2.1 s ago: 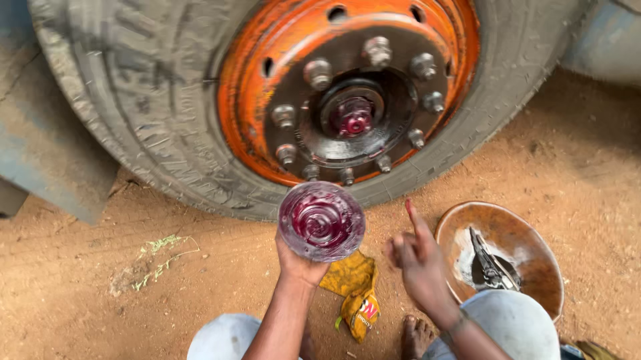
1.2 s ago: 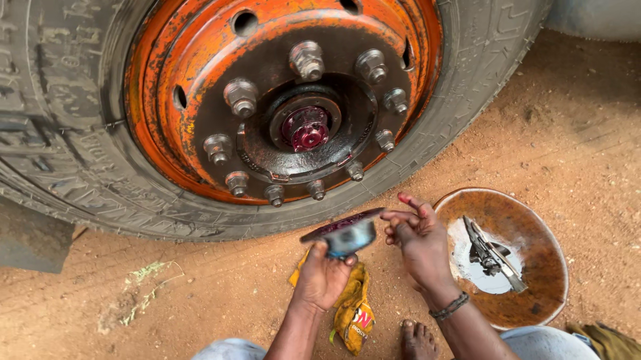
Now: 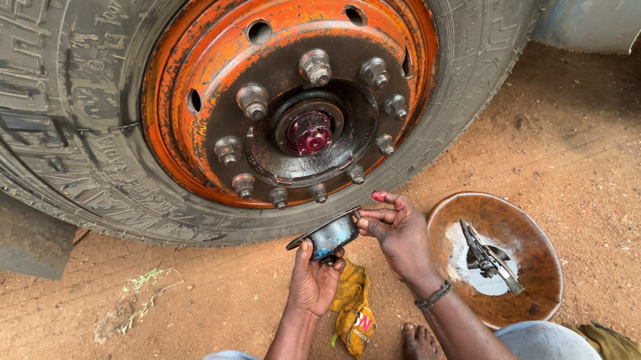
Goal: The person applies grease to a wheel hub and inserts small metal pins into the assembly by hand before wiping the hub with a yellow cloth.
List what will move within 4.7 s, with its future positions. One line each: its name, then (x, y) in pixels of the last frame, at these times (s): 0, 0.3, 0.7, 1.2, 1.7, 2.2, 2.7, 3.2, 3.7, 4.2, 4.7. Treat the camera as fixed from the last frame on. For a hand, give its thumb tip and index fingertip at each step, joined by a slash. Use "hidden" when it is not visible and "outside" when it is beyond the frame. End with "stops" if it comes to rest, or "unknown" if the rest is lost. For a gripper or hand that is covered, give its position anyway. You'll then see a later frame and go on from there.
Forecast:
black and blue metal hub cap: (327, 236) (329, 236) (323, 240) (327, 240) (323, 229) (326, 178) (323, 164) (321, 163) (327, 164) stops
handful of small metal bolts: (330, 260) (329, 260) hidden hidden hidden (336, 204) (334, 194) (338, 192) stops
small metal bolt: (358, 217) (359, 216) (358, 225) (362, 220) (366, 214) (353, 157) (345, 138) (334, 137) (343, 139) stops
left hand: (305, 240)/(323, 234) (305, 243)/(321, 235) (309, 262)/(316, 238) (304, 267)/(311, 230) (287, 234)/(313, 217) (295, 183)/(334, 177) (297, 169)/(338, 168) (298, 173)/(336, 168) stops
right hand: (366, 221)/(374, 195) (369, 218)/(376, 198) (367, 218)/(376, 198) (377, 233)/(374, 203) (369, 220)/(366, 205) (355, 162)/(365, 149) (345, 143)/(348, 136) (336, 142)/(338, 133) (342, 145)/(346, 137) (347, 148)/(353, 144) (344, 146)/(351, 142)

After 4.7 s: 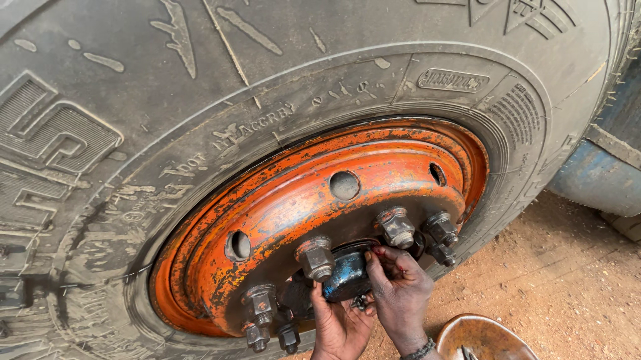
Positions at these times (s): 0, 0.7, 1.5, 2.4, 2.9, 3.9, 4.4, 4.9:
right hand: (371, 257)/(376, 252) (372, 252)/(376, 248) (378, 242)/(377, 250) (371, 252)/(375, 247) stops

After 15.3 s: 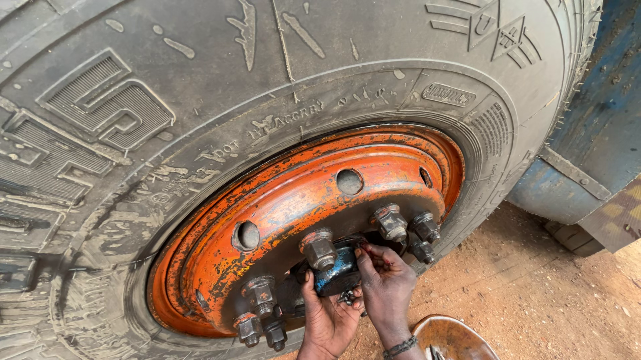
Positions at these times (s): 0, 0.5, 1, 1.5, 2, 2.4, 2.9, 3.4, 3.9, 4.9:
handful of small metal bolts: (347, 297) (347, 296) (346, 296) (349, 297) (357, 300) (353, 295) (349, 296) (348, 297) (346, 298) (325, 324)
left hand: (306, 272)/(346, 268) (306, 272)/(345, 267) (306, 271)/(341, 266) (308, 273)/(347, 268) (316, 274)/(355, 272) (313, 273)/(351, 270) (309, 272)/(345, 269) (307, 272)/(345, 270) (307, 271)/(345, 269) (279, 304)/(330, 293)

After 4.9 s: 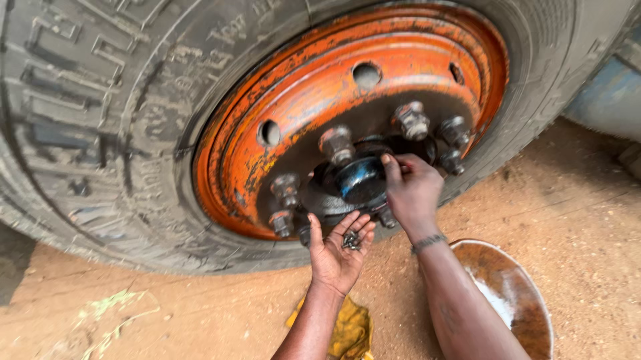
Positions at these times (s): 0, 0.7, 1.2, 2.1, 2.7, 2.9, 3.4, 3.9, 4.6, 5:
handful of small metal bolts: (352, 240) (344, 270) hidden hidden hidden hidden hidden hidden hidden hidden
small metal bolt: hidden (346, 255) (343, 209) (348, 197) (349, 196) (347, 198) (348, 196) (348, 198) (345, 198) hidden
left hand: (309, 218)/(359, 215) (301, 242)/(351, 233) (326, 221)/(331, 218) (343, 208)/(332, 190) (350, 214)/(331, 191) (350, 214)/(330, 190) (351, 217)/(330, 192) (347, 214)/(333, 192) (337, 214)/(332, 196) (332, 217)/(331, 208)
right hand: (389, 164)/(392, 166) (352, 260)/(349, 252) (358, 201)/(357, 200) (359, 196)/(357, 196) (358, 197)/(363, 199) (357, 198)/(362, 199) (358, 198)/(359, 197) (360, 198)/(353, 198) (354, 192)/(346, 194) (366, 185)/(357, 184)

